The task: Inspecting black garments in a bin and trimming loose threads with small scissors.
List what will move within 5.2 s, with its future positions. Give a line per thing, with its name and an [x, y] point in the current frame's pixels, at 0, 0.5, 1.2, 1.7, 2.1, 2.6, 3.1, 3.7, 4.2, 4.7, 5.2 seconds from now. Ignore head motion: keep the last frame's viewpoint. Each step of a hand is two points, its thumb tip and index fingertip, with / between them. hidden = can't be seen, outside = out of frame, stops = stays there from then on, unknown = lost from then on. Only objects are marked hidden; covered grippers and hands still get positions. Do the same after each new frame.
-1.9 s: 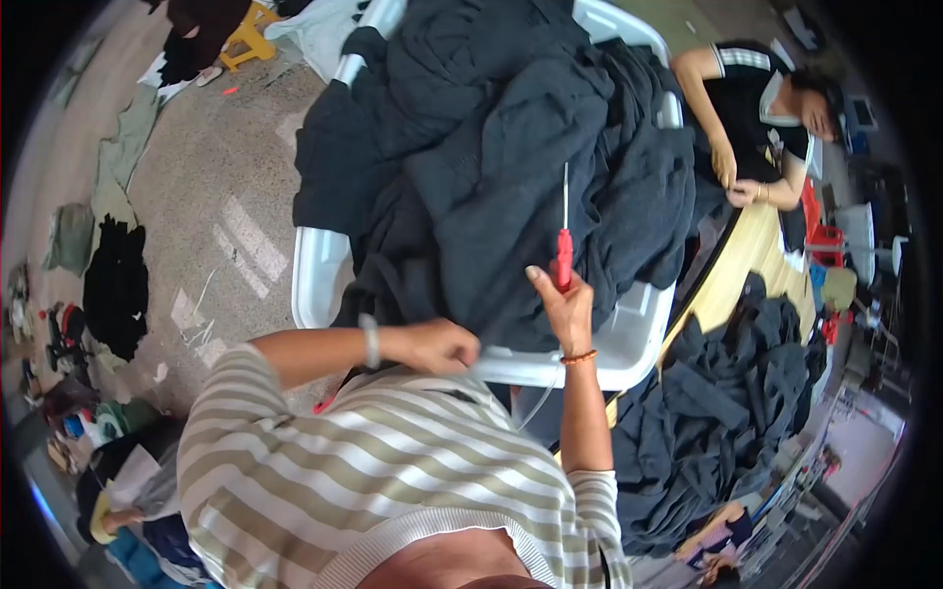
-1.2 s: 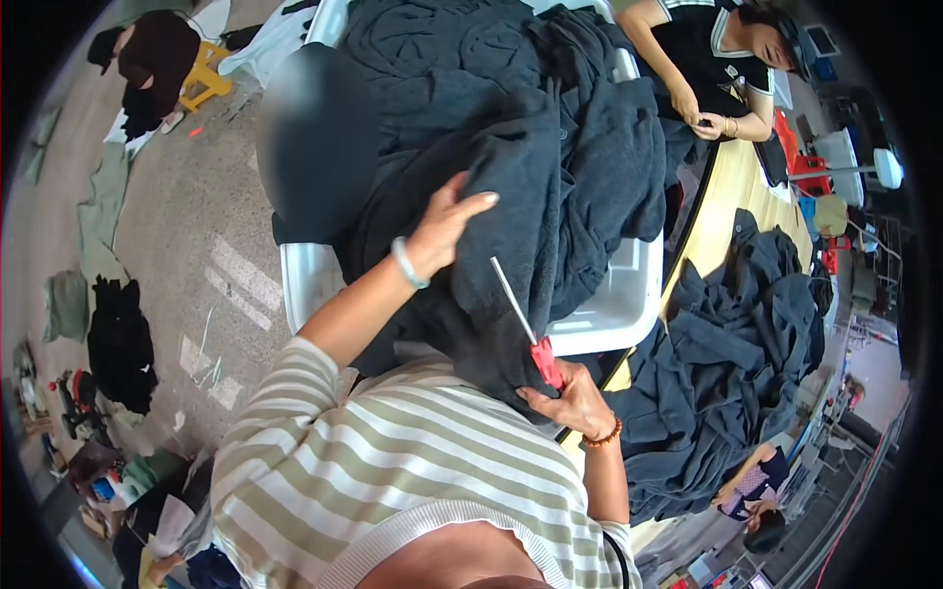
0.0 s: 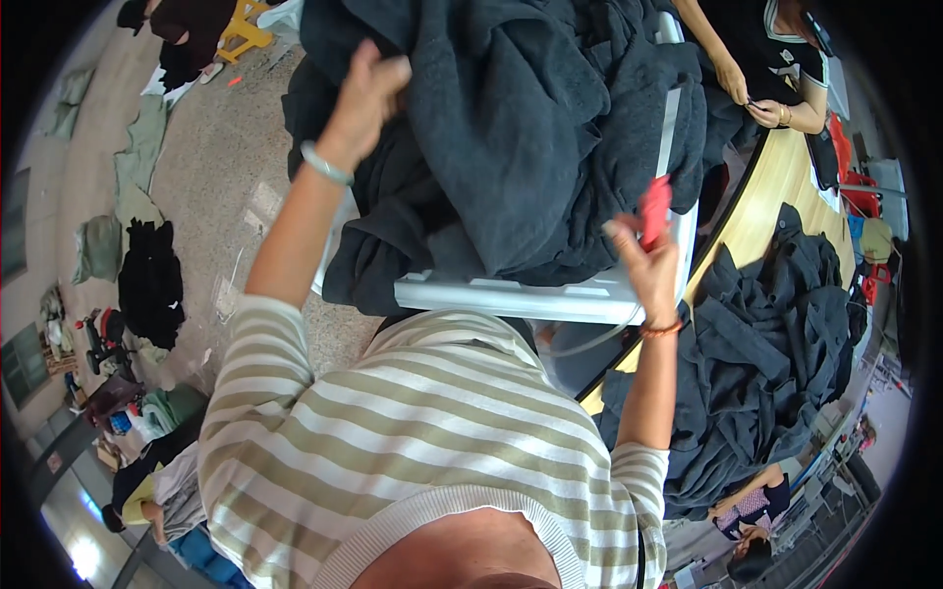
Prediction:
red air blow gun: [654, 209] [535, 166] [527, 128] [868, 189] [652, 182] [607, 237] [578, 244] [570, 297] [561, 303] [605, 286] [643, 266]
black buttoned cardigan: [479, 125] [446, 90] [492, 28] [592, 92] [513, 108] [496, 112] [486, 121] [478, 148] [478, 140] [504, 105] [504, 104]
left hand: [404, 71]/[395, 51] [497, 127]/[482, 101] unknown
right hand: [611, 232]/[624, 215] [513, 191]/[511, 184] [469, 168]/[490, 138] [823, 177]/[824, 147] [643, 197]/[657, 200] [605, 252]/[619, 233] [579, 262]/[590, 243] [574, 320]/[582, 298] [562, 324]/[570, 302] [599, 300]/[606, 287] [639, 273]/[643, 263]

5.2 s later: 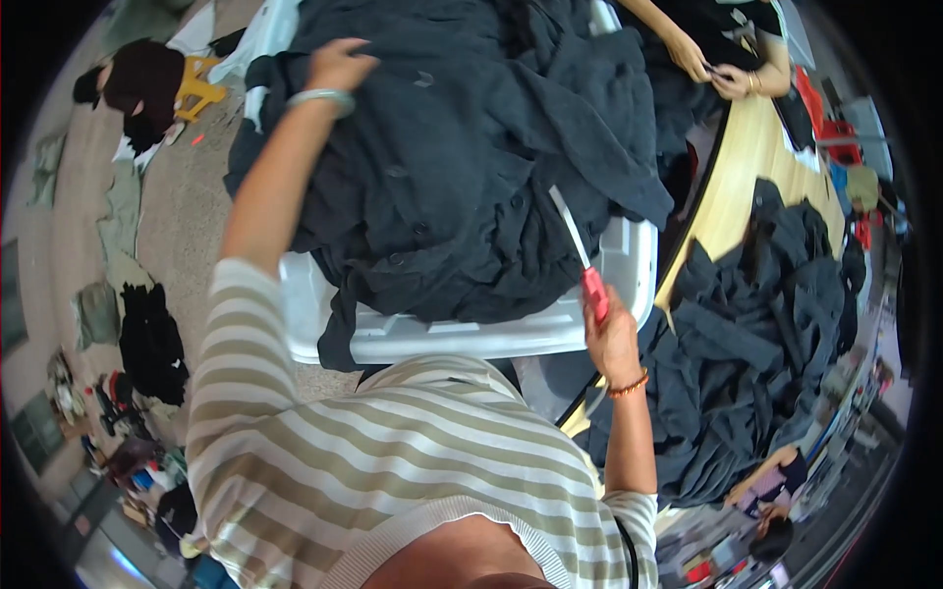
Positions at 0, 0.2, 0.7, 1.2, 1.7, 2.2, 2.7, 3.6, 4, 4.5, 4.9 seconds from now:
red air blow gun: [595, 292] [648, 253] [507, 151] [768, 328] [813, 399] [658, 180] [617, 216] [543, 327] [564, 239] [518, 176] [531, 217]
black buttoned cardigan: [427, 147] [324, 117] [282, 99] stops
black buttoned cardigan: [516, 250] [516, 250] [452, 216] [478, 260] [575, 360] [468, 236] [468, 214] [429, 176] [418, 185] [434, 193] [436, 194]
left hand: [363, 60]/[352, 41] [201, 37]/[183, 35] [419, 178]/[430, 116] [366, 165]/[393, 119] [514, 361]/[528, 330] [348, 237]/[350, 217] [461, 125]/[466, 85] [360, 69]/[353, 64] [460, 117]/[427, 105] [449, 113]/[446, 114] [454, 132]/[463, 132]
right hand: [592, 300]/[596, 288] [628, 255]/[634, 263] [490, 202]/[517, 174] [712, 335]/[713, 332] [765, 402]/[776, 387] [629, 225]/[631, 205] [588, 244]/[605, 249] [541, 352]/[550, 348] [559, 264]/[577, 247] [517, 208]/[533, 200] [530, 249]/[544, 238]

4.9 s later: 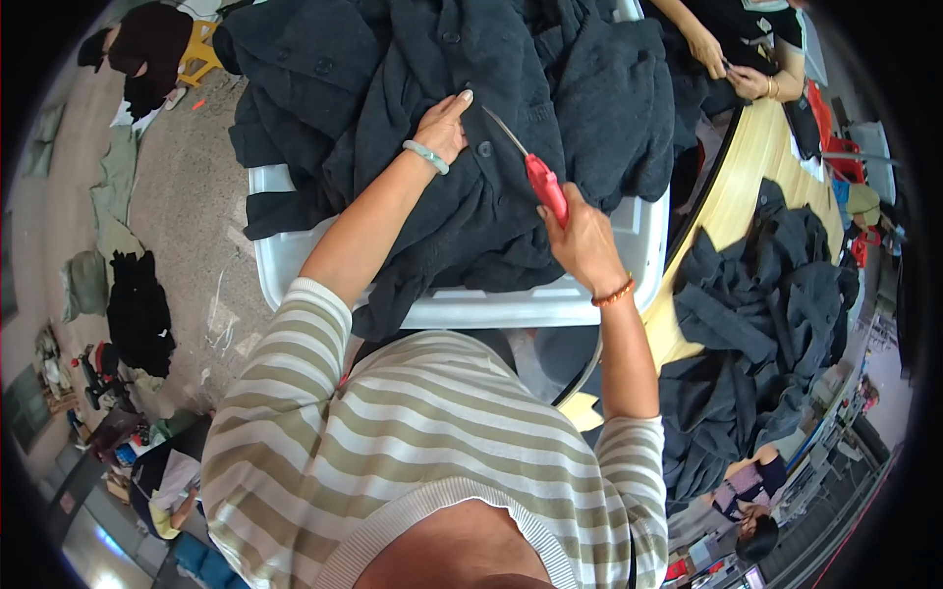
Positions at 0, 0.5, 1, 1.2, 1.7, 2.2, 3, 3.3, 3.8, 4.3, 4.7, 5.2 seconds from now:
red air blow gun: [545, 184] [563, 288] [613, 264] [619, 289] [609, 283] [592, 305] [616, 217] [604, 209] [601, 248] stops
black buttoned cardigan: [457, 147] [472, 150] [477, 139] [460, 135] [487, 133] [509, 168] [509, 168] [509, 168] [509, 168] [467, 169] [451, 188] [519, 185]
left hand: [474, 95]/[481, 97] [508, 160]/[515, 158] [486, 174]/[489, 171] [516, 213]/[521, 211] [503, 225]/[506, 226] [600, 376]/[599, 370] [638, 254]/[648, 273] [616, 255]/[618, 271] [372, 149]/[370, 135] [464, 210]/[446, 195] [468, 267]/[469, 248] [504, 200]/[518, 90]
right hand: [546, 212]/[560, 203] [567, 309]/[576, 291] [618, 284]/[619, 281] [605, 256]/[606, 253] [600, 243]/[607, 237] [604, 236]/[605, 227] [597, 349]/[608, 329] [598, 324]/[597, 310] [615, 328]/[626, 316] [611, 301]/[627, 294] [506, 204]/[510, 137] [737, 102]/[727, 63]

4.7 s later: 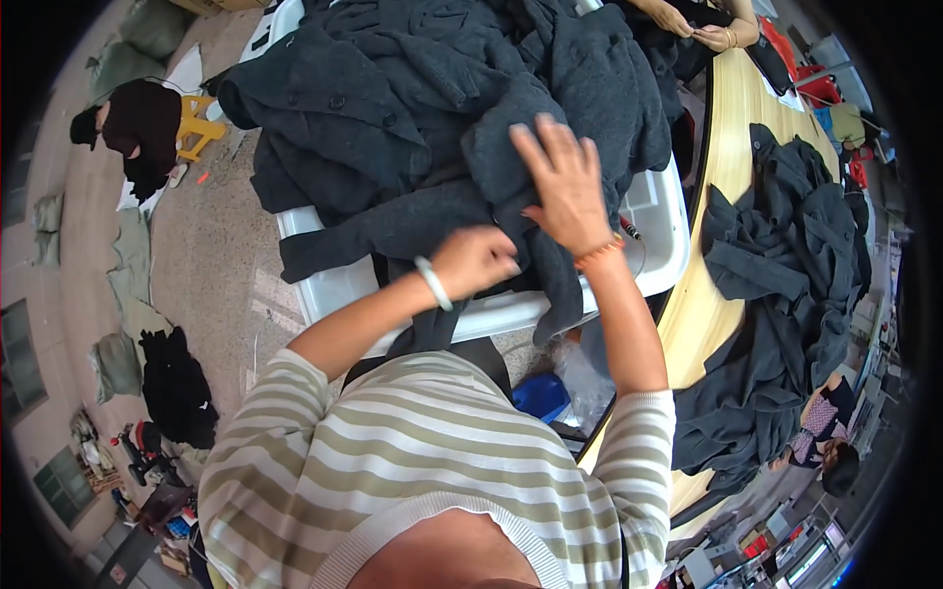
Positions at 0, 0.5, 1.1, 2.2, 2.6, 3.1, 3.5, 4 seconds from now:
black buttoned cardigan: [494, 177] [558, 152] [617, 257] [535, 112] [629, 60] [347, 184] [337, 169] [283, 173]
left hand: [511, 270]/[507, 252] [539, 186]/[527, 88] [548, 100]/[548, 31] [341, 91]/[310, 76] unknown
right hand: [535, 202]/[526, 136] [702, 46]/[684, 19] [711, 5]/outside unknown

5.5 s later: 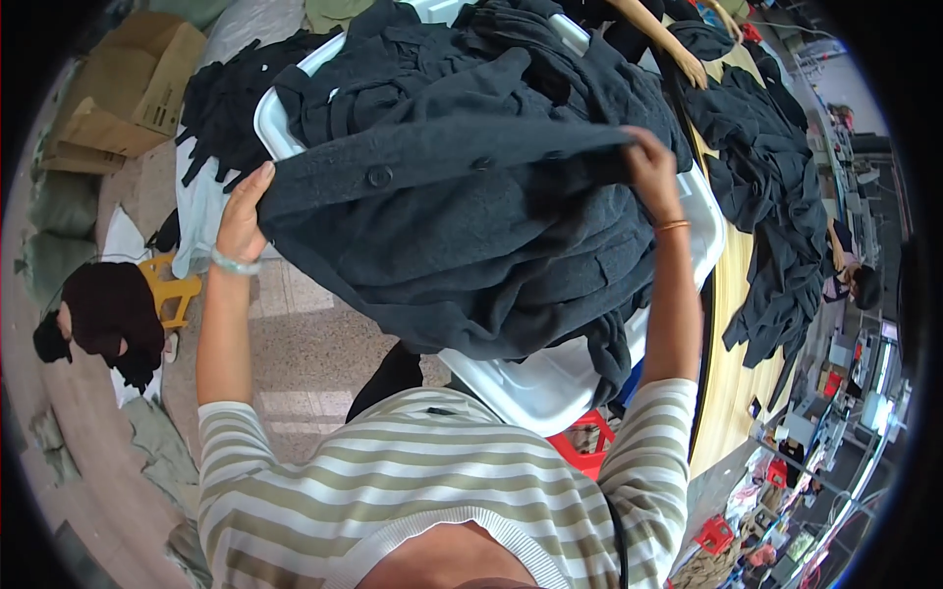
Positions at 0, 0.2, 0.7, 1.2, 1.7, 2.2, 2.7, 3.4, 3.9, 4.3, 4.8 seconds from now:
black buttoned cardigan: [464, 236] [474, 218] [472, 223] [501, 253] [493, 255] [512, 279] [520, 297] [500, 221] [478, 232] [480, 236] [482, 220]
left hand: [275, 171]/[297, 167] [323, 198]/[323, 194] [480, 336]/[488, 300] [458, 388]/[454, 382] [465, 395]/[466, 377] [477, 399]/[464, 395] [362, 375]/[351, 354] [371, 243]/[359, 222] [426, 233]/[422, 223] [406, 246]/[402, 234] [434, 188]/[431, 183]
right hand: [624, 144]/[616, 129] [663, 115]/[664, 100] [604, 238]/[631, 212] [626, 326]/[633, 319] [625, 309]/[629, 289] [709, 270]/[709, 262] [705, 228]/[707, 220] [434, 222]/[435, 208] [456, 222]/[455, 214] [445, 227]/[440, 217] [441, 211]/[442, 201]

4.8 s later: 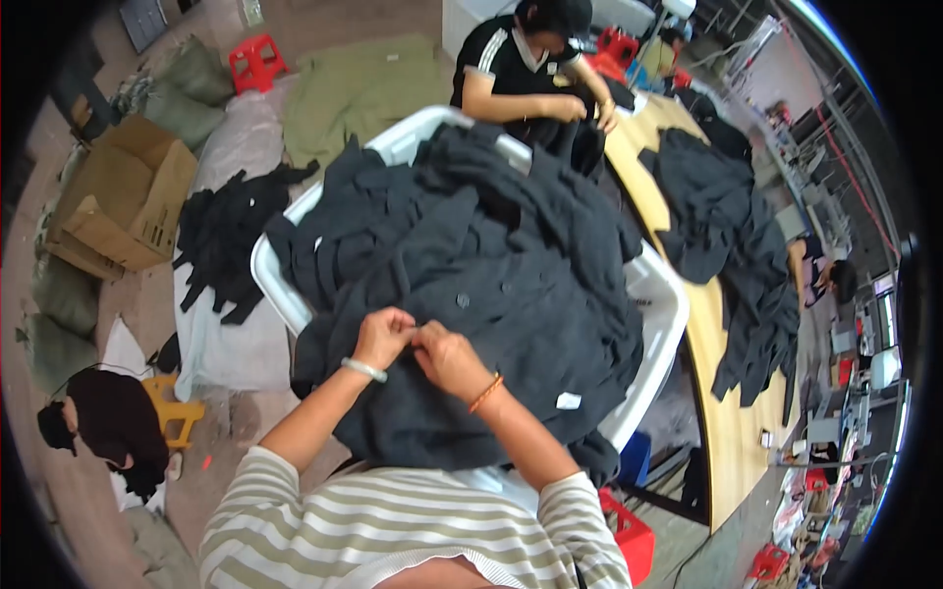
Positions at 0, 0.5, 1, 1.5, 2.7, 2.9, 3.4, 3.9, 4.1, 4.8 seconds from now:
black buttoned cardigan: [457, 353] [458, 348] [460, 359] [458, 363] [476, 353] [476, 355] [479, 364] [481, 368] [479, 365] [482, 360]
left hand: [412, 330]/[410, 325] [413, 341]/[415, 338] [400, 354]/[406, 348] [395, 342]/[399, 335] [458, 321]/[458, 325] [462, 337]/[464, 329] [457, 333]/[461, 330] [505, 309]/[507, 304] [505, 313]/[506, 307] [518, 314]/[513, 316]
right hand: [420, 352]/[420, 343] [419, 357]/[421, 337] [422, 363]/[418, 348] [465, 355]/[466, 347] [476, 338]/[476, 332] [476, 344]/[479, 333] [483, 349]/[478, 341] [525, 333]/[524, 327] [527, 336]/[525, 328] [523, 330]/[527, 313]

